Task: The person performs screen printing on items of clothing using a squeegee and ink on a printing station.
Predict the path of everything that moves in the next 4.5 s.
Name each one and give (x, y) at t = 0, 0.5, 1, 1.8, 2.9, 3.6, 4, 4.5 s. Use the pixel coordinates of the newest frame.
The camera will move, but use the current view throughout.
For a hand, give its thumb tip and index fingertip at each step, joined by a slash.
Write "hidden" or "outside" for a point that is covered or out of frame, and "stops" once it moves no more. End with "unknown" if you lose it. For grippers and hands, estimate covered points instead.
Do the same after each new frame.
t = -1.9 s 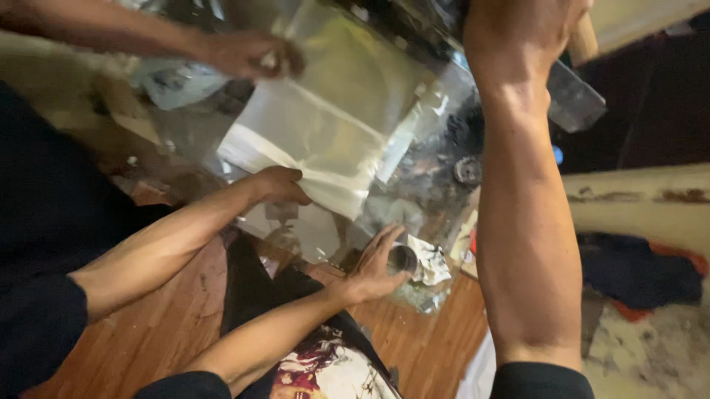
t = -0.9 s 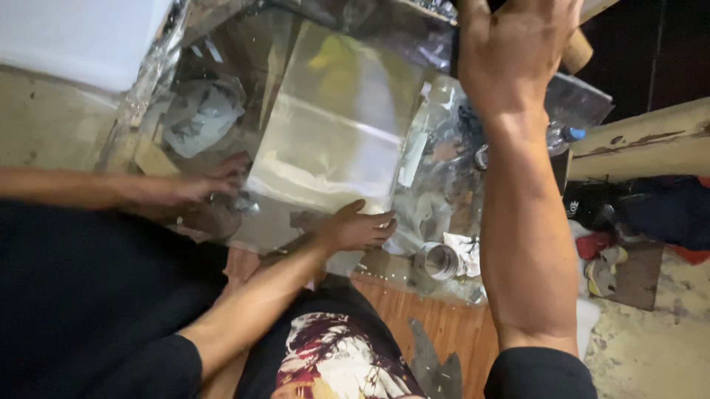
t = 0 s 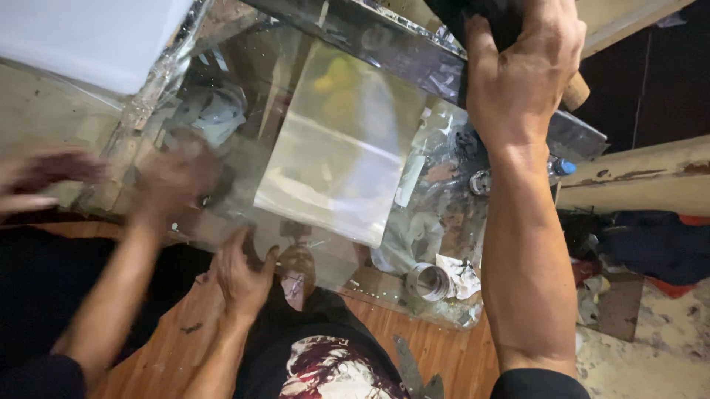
paint-stained screen printing frame: (422, 28) (425, 48) (415, 44) (413, 63) (358, 115) (343, 104) (323, 80) (423, 66)
wooden squeegee: (510, 24) (504, 42) (493, 25) outside (353, 188) (380, 64) (381, 118) outside
left hand: (242, 192)/(247, 199) (279, 218)/(246, 166) (274, 214)/(256, 161) (312, 107)/(287, 112) (283, 240)/(279, 244) (280, 250)/(283, 251) (286, 238)/(255, 240) (269, 189)/(248, 165)
right hand: (481, 27)/(507, 18) (472, 31)/(501, 35) (472, 35)/(493, 8) (482, 47)/outside (353, 214)/(351, 180) (376, 89)/(383, 55) (385, 135)/(394, 103) (514, 45)/(527, 30)

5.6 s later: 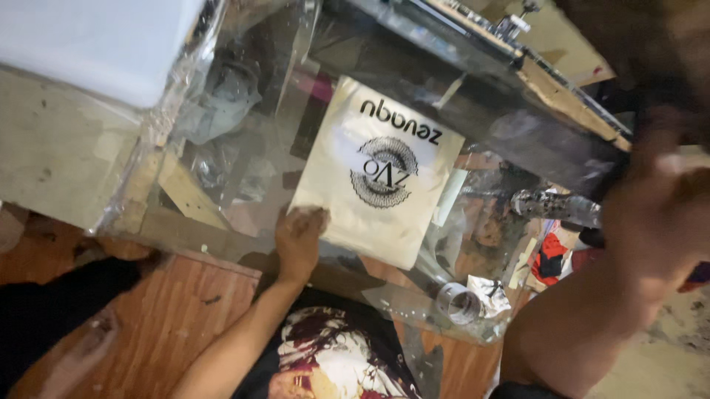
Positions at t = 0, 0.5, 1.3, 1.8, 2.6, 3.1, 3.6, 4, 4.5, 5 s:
paint-stained screen printing frame: (477, 72) (467, 77) (407, 135) (399, 133) (399, 133) (399, 133) (399, 133) (419, 125) (475, 92) (481, 93)
wooden squeegee: (655, 50) (657, 69) (453, 158) (451, 43) (395, 225) (403, 184) (441, 61) (451, 215) (670, 61) (669, 54)
clear plastic bag: (379, 168) (313, 164) (179, 229) hidden hidden hidden hidden hidden hidden hidden
left hand: (317, 217)/(316, 217) (217, 196)/(219, 192) (321, 272)/(301, 270) (321, 273)/(297, 275) (315, 263)/(306, 250) (320, 264)/(312, 256) (322, 261)/(288, 281) (349, 295)/(309, 278) (315, 221)/(295, 192) (314, 213)/(313, 204)
right hand: (661, 131)/(675, 102) (644, 123)/outside (463, 179)/(467, 159) (445, 61)/(449, 34) (396, 237)/(392, 216) (396, 205)/(400, 172) (430, 89)/(442, 41) (473, 240)/(479, 212) (682, 145)/(656, 209) (668, 124)/(694, 106)

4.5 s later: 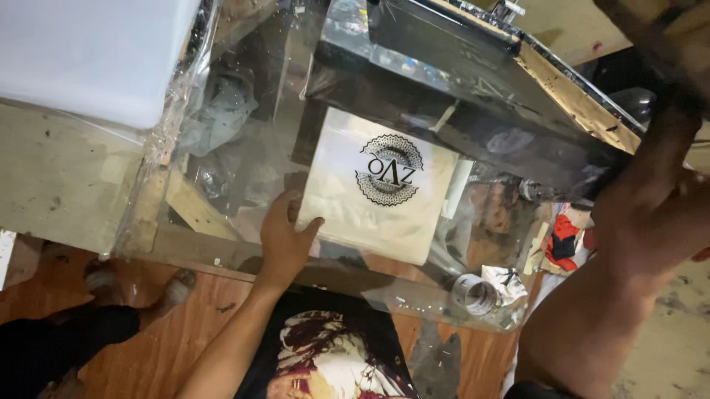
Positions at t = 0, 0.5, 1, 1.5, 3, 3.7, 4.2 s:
paint-stained screen printing frame: (472, 83) (478, 84) (449, 100) (412, 134) (400, 139) stops
wooden squeegee: (671, 39) (672, 34) (615, 95) (427, 225) (407, 169) (408, 189) (415, 154)
clear plastic bag: (380, 175) (379, 176) (278, 171) (209, 177) hidden hidden hidden
left hand: (321, 225)/(299, 198) (320, 218)/(318, 209) (183, 221)/(162, 208) (340, 293)/(322, 253) (323, 272)/(311, 261) (329, 266)/(317, 260) (329, 273)/(322, 270)
right hand: (689, 124)/(667, 191) (676, 106)/(701, 87) (632, 149)/(700, 137) (440, 244)/(447, 221) (407, 194)/(404, 156) (411, 215)/(409, 178) (415, 182)/(414, 142)

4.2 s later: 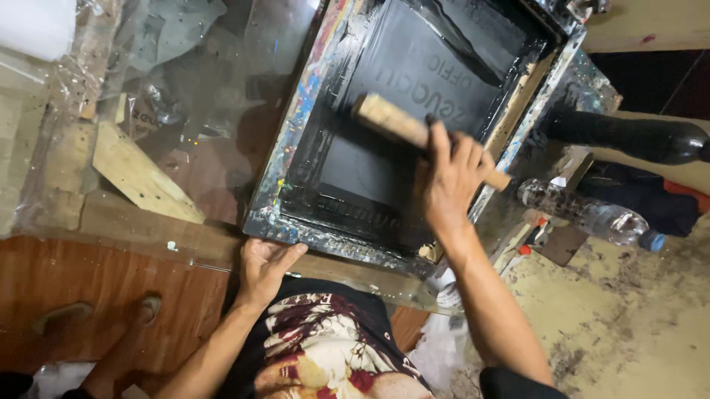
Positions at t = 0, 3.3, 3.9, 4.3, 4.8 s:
paint-stained screen printing frame: (413, 116) hidden (459, 129) (426, 114) (418, 119)
wooden squeegee: (430, 141) hidden (551, 303) (450, 244) (422, 236)
clear plastic bag: hidden (368, 175) (161, 169) (24, 324) hidden
left hand: (304, 253)/(297, 247) (263, 216)/(255, 202) (163, 280)/(93, 261) (315, 287)/(293, 267) (313, 270)/(284, 294)

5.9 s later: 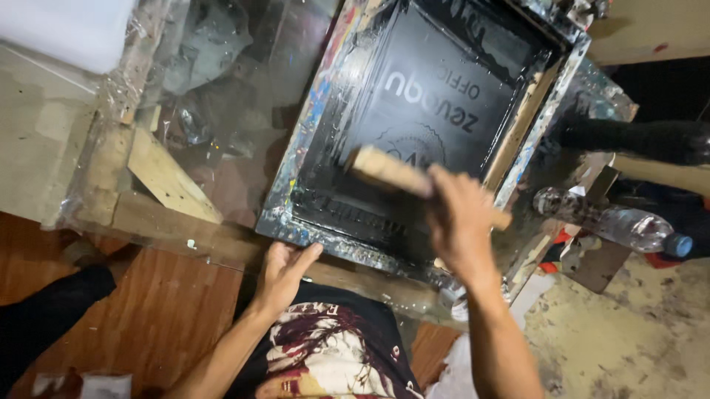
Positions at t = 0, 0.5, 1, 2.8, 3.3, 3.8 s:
paint-stained screen printing frame: (424, 122) (424, 122) (424, 122) (517, 92) (515, 103) (512, 125)
wooden squeegee: (428, 187) (422, 178) (497, 31) hidden hidden hidden
clear plastic bag: hidden hidden hidden (383, 195) (318, 187) (182, 178)
left hand: (318, 259)/(315, 259) (313, 258)/(312, 259) (317, 260)/(301, 276) (321, 217)/(321, 212) (177, 197)/(161, 186) (68, 228)/outside
right hand: (433, 214)/(434, 175) (414, 200)/(422, 163) (471, 69)/(493, 9) (637, 202)/(652, 218) unknown

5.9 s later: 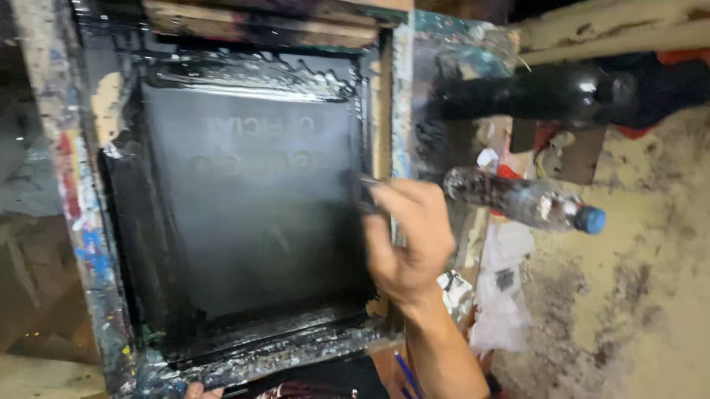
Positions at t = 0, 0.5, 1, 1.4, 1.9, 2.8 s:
ink-stained rag: (427, 139) (433, 133) (284, 161) (241, 151) (242, 151) (230, 136)
right hand: (373, 216)/(372, 193) (437, 164)/(442, 133) (299, 171)/(292, 154) (249, 161)/(237, 160) (252, 168)/(236, 155) (238, 162)/(226, 155)

